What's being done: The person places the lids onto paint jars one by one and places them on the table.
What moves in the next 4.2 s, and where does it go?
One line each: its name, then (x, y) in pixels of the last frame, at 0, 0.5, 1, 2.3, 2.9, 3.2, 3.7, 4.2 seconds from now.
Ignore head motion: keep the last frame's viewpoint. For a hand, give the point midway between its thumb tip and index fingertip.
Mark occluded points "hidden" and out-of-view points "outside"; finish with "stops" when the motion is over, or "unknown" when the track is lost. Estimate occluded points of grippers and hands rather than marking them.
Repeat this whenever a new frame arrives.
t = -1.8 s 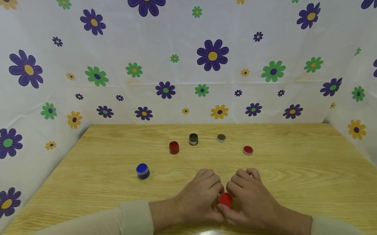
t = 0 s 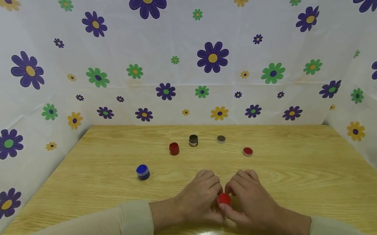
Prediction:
bright red paint jar with lid: (224, 200) (206, 191) (185, 180) (157, 155) hidden hidden hidden hidden
dark red jar lid: (247, 151) (247, 151) (247, 151) (247, 151) (248, 151) (248, 152) (245, 153) (246, 161)
left hand: (214, 198) (198, 190) (179, 179) (156, 151) (170, 148) (170, 151) (168, 152) (168, 155)
right hand: (215, 194) (224, 181) (231, 168) (240, 148) (239, 148) (239, 150) (237, 152) (237, 160)

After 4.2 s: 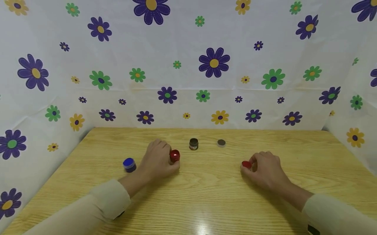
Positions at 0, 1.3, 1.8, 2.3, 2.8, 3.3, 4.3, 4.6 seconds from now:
dark red paint jar: (174, 156) (205, 193) (203, 191) (204, 193) (205, 194) (207, 196) (208, 199) (208, 199)
dark red jar lid: (246, 165) (221, 207) (220, 200) (214, 195) (213, 192) (210, 194) (211, 197) (211, 197)
left hand: (169, 157) (197, 192) (196, 190) (197, 191) (198, 191) (198, 193) (200, 196) (201, 197)
right hand: (237, 163) (211, 203) (212, 195) (207, 189) (206, 186) (203, 189) (203, 193) (203, 195)

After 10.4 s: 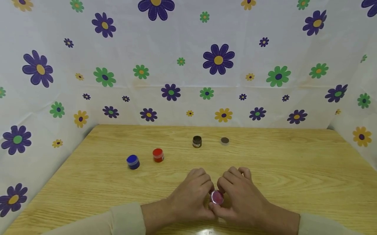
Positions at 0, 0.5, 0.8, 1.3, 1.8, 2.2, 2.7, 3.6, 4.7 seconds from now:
dark red paint jar: (214, 198) (214, 199) (213, 197) (213, 197) (213, 197) (213, 198) (213, 197) (213, 197) (201, 182)
dark red jar lid: (217, 198) (217, 197) (216, 195) (216, 195) (216, 196) (216, 197) (215, 196) (216, 195) (202, 178)
left hand: (207, 197) (207, 197) (207, 195) (206, 194) (207, 196) (206, 197) (207, 196) (207, 197) (194, 178)
right hand: (209, 195) (207, 194) (207, 191) (208, 192) (209, 192) (208, 193) (207, 192) (207, 192) (214, 182)

